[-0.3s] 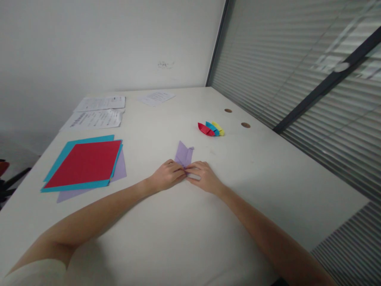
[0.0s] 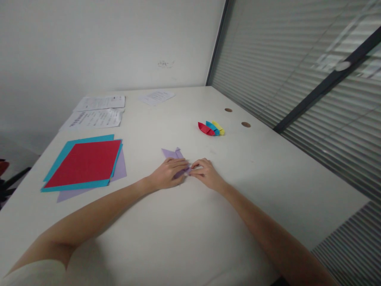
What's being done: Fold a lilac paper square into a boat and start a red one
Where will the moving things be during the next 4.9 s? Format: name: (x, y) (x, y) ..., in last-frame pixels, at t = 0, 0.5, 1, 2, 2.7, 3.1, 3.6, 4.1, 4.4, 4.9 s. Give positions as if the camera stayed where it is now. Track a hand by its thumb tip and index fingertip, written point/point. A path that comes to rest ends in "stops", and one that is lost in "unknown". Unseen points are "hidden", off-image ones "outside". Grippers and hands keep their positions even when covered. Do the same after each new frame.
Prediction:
left hand: (184, 176)/(189, 169) (181, 179)/(188, 172) (178, 178)/(188, 173) (177, 174)/(187, 171) (184, 185)/(190, 173) (184, 185)/(188, 172) (184, 185)/(189, 172) (184, 185)/(188, 172) (184, 183)/(189, 170) (183, 177)/(187, 168)
right hand: (190, 174)/(188, 175) (189, 170)/(190, 171) (189, 169)/(189, 170) (189, 171)/(189, 170) (196, 165)/(191, 165) (198, 172)/(186, 170) (199, 170)/(187, 167) (199, 170)/(188, 169) (192, 172)/(187, 170) (188, 172)/(187, 173)

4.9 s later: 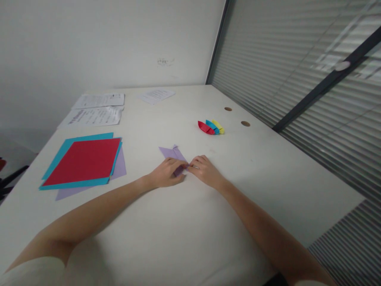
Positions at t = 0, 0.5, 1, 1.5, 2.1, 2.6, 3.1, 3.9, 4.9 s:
left hand: (183, 176)/(187, 167) (183, 170)/(187, 166) (185, 168)/(186, 166) (183, 170)/(187, 169) (184, 168)/(184, 169) (185, 175)/(188, 172) (186, 176)/(188, 173) (184, 174)/(190, 170) (181, 174)/(190, 172)

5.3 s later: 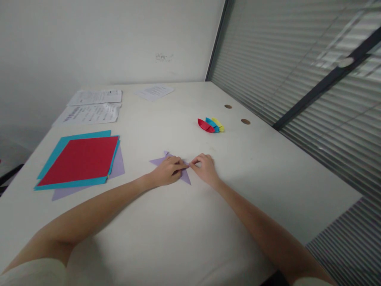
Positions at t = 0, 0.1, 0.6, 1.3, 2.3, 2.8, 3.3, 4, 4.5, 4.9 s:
folded lilac paper: (175, 164) (175, 164) (175, 164) (175, 164) (173, 162) (175, 159) (186, 160) (188, 161) (187, 167) (186, 169)
left hand: (179, 171)/(189, 168) (180, 171)/(189, 169) (180, 171)/(189, 168) (182, 174)/(189, 169) (181, 173)/(187, 170) (183, 175)/(187, 171) (183, 177)/(183, 175) (188, 178)/(187, 165) (187, 178)/(184, 169) (185, 172)/(183, 169)
right hand: (191, 163)/(192, 166) (190, 163)/(192, 166) (191, 163)/(192, 166) (194, 161)/(191, 162) (198, 168)/(187, 167) (199, 167)/(191, 169) (198, 164)/(191, 159) (190, 171)/(189, 167) (191, 175)/(184, 170) (194, 173)/(187, 168)

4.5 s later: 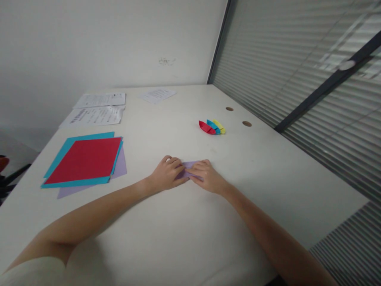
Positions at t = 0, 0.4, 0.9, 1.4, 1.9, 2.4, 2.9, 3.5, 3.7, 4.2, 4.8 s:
left hand: (188, 179)/(185, 170) (186, 173)/(184, 170) (183, 171)/(183, 171) (183, 169)/(180, 167) (183, 166)/(178, 167) (184, 165)/(179, 162) (188, 180)/(186, 177) (189, 181)/(184, 172) (189, 181)/(183, 173) (193, 184)/(189, 169) (192, 182)/(190, 169)
right hand: (191, 176)/(185, 171) (194, 174)/(188, 169) (191, 171)/(190, 171) (190, 165)/(192, 167) (190, 164)/(194, 167) (190, 163)/(195, 167) (190, 163)/(195, 167) (190, 162)/(195, 167) (190, 162)/(195, 167) (190, 162)/(195, 167) (190, 179)/(194, 170)

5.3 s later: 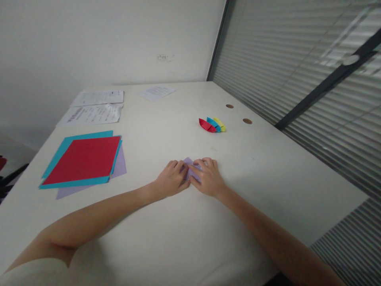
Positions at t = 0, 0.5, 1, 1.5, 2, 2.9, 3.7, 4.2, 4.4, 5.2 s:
folded lilac paper: (189, 169) (191, 169) (191, 169) (191, 169) (192, 159) (192, 163) stops
left hand: (191, 180)/(189, 170) (190, 182)/(187, 172) (189, 181)/(186, 172) (188, 179)/(186, 169) (182, 172)/(190, 158) (183, 169)/(182, 169) (184, 167)/(183, 168) (183, 166)/(180, 168) (183, 165)/(181, 165) (184, 166)/(184, 164)
right hand: (189, 177)/(189, 167) (189, 178)/(192, 168) (190, 179)/(192, 168) (196, 182)/(195, 168) (208, 166)/(202, 164) (204, 172)/(200, 171) (204, 170)/(200, 171) (202, 167)/(201, 169) (202, 167)/(201, 165) (202, 166)/(200, 165)

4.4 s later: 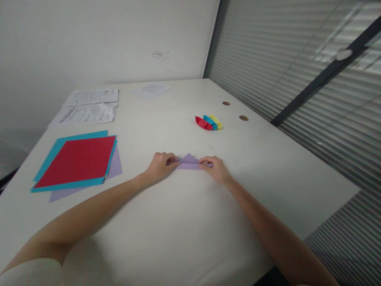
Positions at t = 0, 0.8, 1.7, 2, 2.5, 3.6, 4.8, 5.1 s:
left hand: (179, 163)/(177, 163) (180, 164)/(180, 162) (179, 164)/(178, 161) (179, 164)/(178, 162) (180, 164)/(181, 163) (189, 184)/(183, 167) (202, 191)/(200, 164) (202, 189)/(200, 164)
right hand: (198, 165)/(197, 163) (198, 164)/(197, 163) (200, 165)/(197, 161) (199, 165)/(197, 162) (198, 164)/(196, 162) (200, 163)/(201, 158) (200, 159)/(202, 155) (203, 159)/(206, 154)

